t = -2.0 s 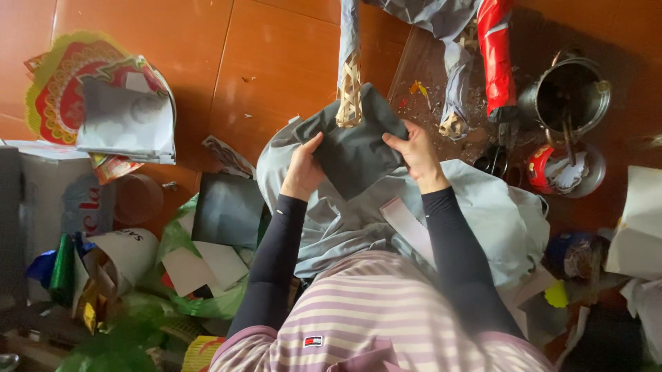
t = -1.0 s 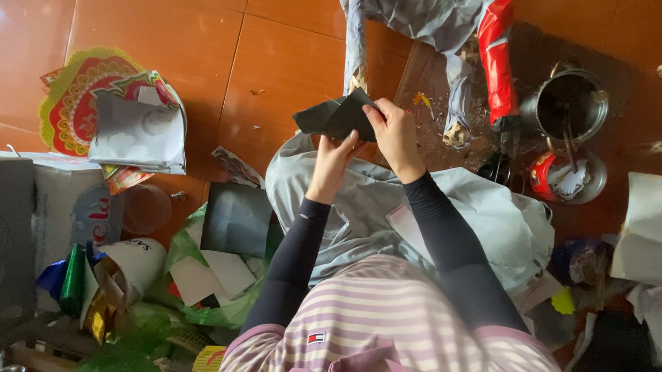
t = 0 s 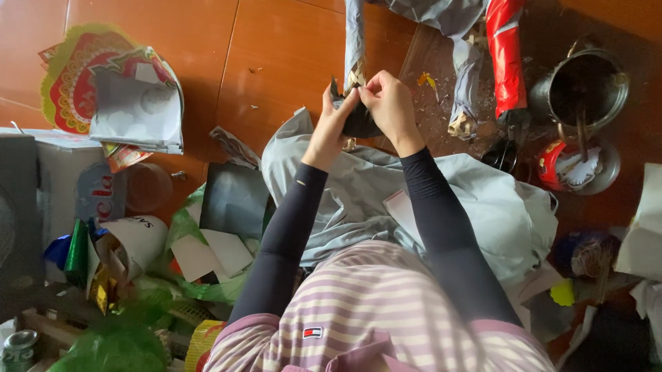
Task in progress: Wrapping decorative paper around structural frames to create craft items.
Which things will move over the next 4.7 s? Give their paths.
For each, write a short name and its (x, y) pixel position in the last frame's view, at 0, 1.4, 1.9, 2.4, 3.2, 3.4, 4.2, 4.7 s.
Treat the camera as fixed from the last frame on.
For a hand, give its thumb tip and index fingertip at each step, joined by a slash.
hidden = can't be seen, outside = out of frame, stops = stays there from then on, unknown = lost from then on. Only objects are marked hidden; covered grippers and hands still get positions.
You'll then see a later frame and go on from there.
paper-covered bamboo horse frame: (432, 12) (431, 13) (436, 17) (469, 79) outside outside outside outside
black paper square: (357, 116) (355, 110) (353, 114) (346, 100) (325, 119) (323, 121) (327, 117) (349, 99)
red paper strip with white back: hidden hidden hidden hidden (516, 125) (563, 77) (535, 125) (464, 119)
left hand: (352, 94)/(349, 82) (361, 88)/(367, 96) (355, 86)/(368, 93) (349, 71)/(358, 77) (321, 91)/(329, 97) (318, 94)/(326, 96) (324, 94)/(334, 93) (353, 71)/(361, 75)
right hand: (361, 89)/(369, 91) (365, 103)/(373, 102) (358, 98)/(365, 93) (415, 153)/(418, 152) (534, 126)/(535, 124) (583, 48)/(588, 52) (527, 60)/(522, 46) (402, 89)/(395, 58)

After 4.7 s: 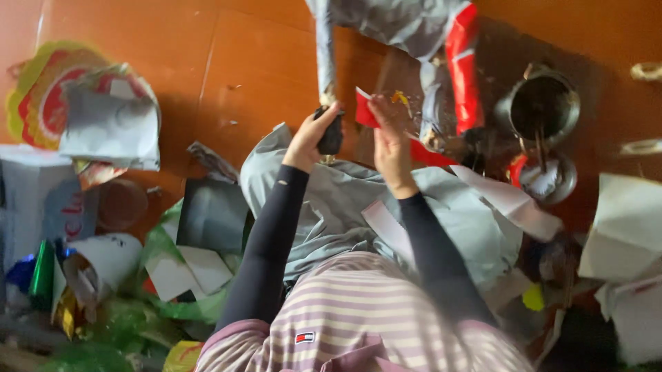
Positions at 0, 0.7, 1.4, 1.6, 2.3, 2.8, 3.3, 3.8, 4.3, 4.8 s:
paper-covered bamboo horse frame: (398, 21) (376, 38) (402, 40) (401, 40) (404, 46) (398, 45) (392, 46) (410, 46) (405, 39) (404, 40)
black paper square: (330, 132) (272, 157) (312, 148) (315, 147) (315, 147) (313, 156) (311, 167) stops
red paper strip with white back: (434, 157) (380, 171) (363, 126) (365, 125) (364, 126) (375, 149) (325, 136) (300, 114) (373, 78) (358, 113)
left hand: (334, 105)/(342, 109) (280, 135)/(298, 135) (303, 123)/(309, 129) (305, 126)/(311, 133) (335, 126)/(334, 118) (337, 135)/(327, 125) (319, 134)/(323, 120) (272, 90)/(235, 66) (358, 101)/(350, 82) (338, 126)/(322, 118)
right hand: (378, 126)/(371, 100) (313, 146)/(294, 132) (360, 129)/(362, 121) (352, 127)/(353, 121) (351, 125)/(350, 122) (330, 132)/(330, 129) (323, 110)/(317, 118) (334, 113)/(327, 121) (349, 128)/(344, 124) (342, 130)/(339, 141)

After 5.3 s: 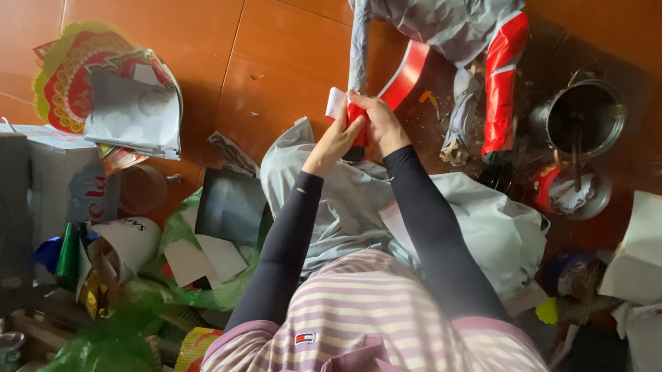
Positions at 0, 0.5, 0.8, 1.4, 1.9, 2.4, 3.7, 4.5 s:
paper-covered bamboo horse frame: (440, 25) (421, 13) (419, 10) (391, 24) (392, 27) (419, 22) (420, 27) (416, 33)
red paper strip with white back: (362, 114) (339, 103) (335, 118) (368, 98) (334, 111) (334, 127) (340, 100) (326, 113)
left hand: (363, 117)/(353, 95) (301, 86)/(254, 64) (327, 126)/(327, 145) (353, 109)/(353, 73) (332, 123)/(316, 107) (351, 134)/(311, 94) (346, 106)/(333, 98) (309, 41)/outside
right hand: (354, 91)/(348, 94) (338, 100)/(332, 112) (335, 99)/(322, 107) (342, 122)/(353, 104) (351, 114)/(342, 118) (341, 86)/(328, 93) (393, 94)/(396, 87) (321, 92)/(341, 61)

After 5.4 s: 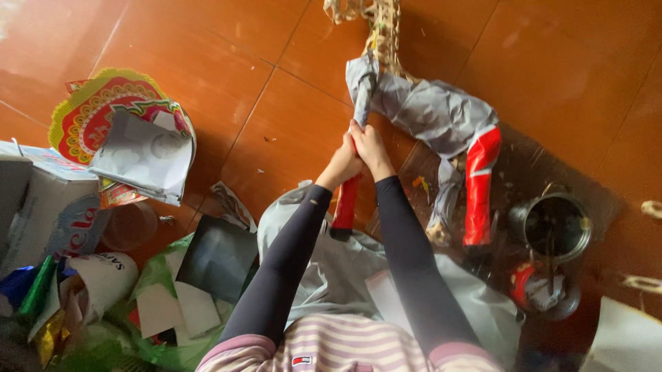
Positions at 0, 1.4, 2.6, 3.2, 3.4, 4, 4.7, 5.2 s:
paper-covered bamboo horse frame: (429, 112) (431, 81) (456, 72) (434, 86) (432, 89) (446, 103) (442, 96) (454, 102)
red paper strip with white back: (348, 191) (355, 142) (365, 150) (357, 169) (354, 169) (369, 160) (369, 160) (374, 185)
wooden glue brush: (549, 267) (549, 267) (549, 267) (628, 207) (592, 198) (440, 142) (415, 125) (593, 227)
left hand: (362, 151)/(353, 134) (369, 105)/(356, 100) (366, 88)/(376, 94) (356, 99)/(354, 110) (353, 96)/(351, 108) (348, 89)/(374, 92) (368, 91)/(374, 93) (394, 117)/(393, 84)
right hand: (356, 120)/(355, 130) (385, 100)/(390, 94) (592, 170)/(590, 169) (569, 225)/(580, 217) (541, 221)/(537, 214) (447, 180)/(444, 163) (428, 181)/(422, 159) (590, 243)/(612, 227)

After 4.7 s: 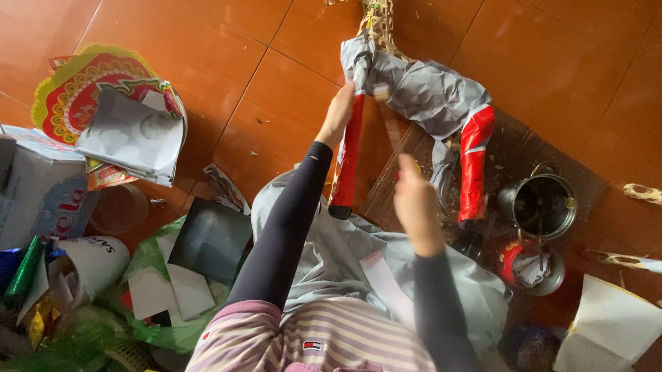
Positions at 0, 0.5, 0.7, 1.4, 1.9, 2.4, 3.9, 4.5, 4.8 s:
paper-covered bamboo horse frame: (424, 93) (435, 100) (436, 97) (429, 90) (351, 25) (329, 66) (412, 72) stops
black paper square: (339, 212) (339, 212) (339, 212) (389, 136) (390, 191) stops
red paper strip with white back: (349, 153) (353, 178) (361, 147) (390, 85) (393, 139) stops
wooden glue brush: (392, 129) (552, 231) (563, 217) stops
black paper square: (210, 240) (210, 240) (210, 240) (210, 240) (210, 240) (210, 240) (210, 240) (281, 181) (289, 184)
left hand: (350, 82)/(357, 85) (376, 110)/(376, 77) (361, 102)/(342, 70) (340, 162)/(361, 162) (366, 134)/(365, 105) (331, 121)/(346, 118) (238, 211)/(222, 204) (256, 187)/(255, 186) (262, 185)/(263, 182)
right hand: (405, 180)/(401, 157) (550, 243)/(572, 229) (471, 203)/(478, 190) (408, 114)/(391, 110) (454, 182)/(474, 162) (479, 232)/(487, 213) (385, 217)/(383, 212) (301, 210)/(304, 194) (313, 209)/(312, 205)

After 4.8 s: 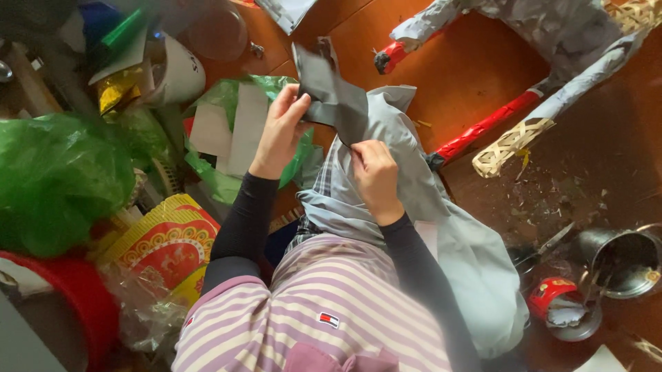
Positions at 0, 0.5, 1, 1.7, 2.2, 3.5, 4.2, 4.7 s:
paper-covered bamboo horse frame: (564, 29) (564, 29) (564, 29) (564, 29) (564, 29) (575, 72) (555, 2) outside
black paper square: (331, 98) (380, 103) (404, 151) (450, 193) (503, 157) (554, 166) (528, 192) (534, 187)
black paper sheet: hidden (358, 143) (262, 120) (312, 153) stops
left hand: (306, 99)/(310, 94) (354, 140)/(365, 131) (251, 119)/(241, 112) (416, 178)/(419, 175) (455, 125)/(464, 138) (532, 126)/(534, 103) (516, 159)/(519, 148) (513, 152)/(509, 160)
right hand: (353, 152)/(354, 148) (351, 154)/(361, 155) (421, 165)/(428, 158) (460, 226)/(464, 213) (480, 211)/(529, 195) (540, 139)/(543, 144) (476, 212)/(481, 208) (518, 165)/(515, 172)

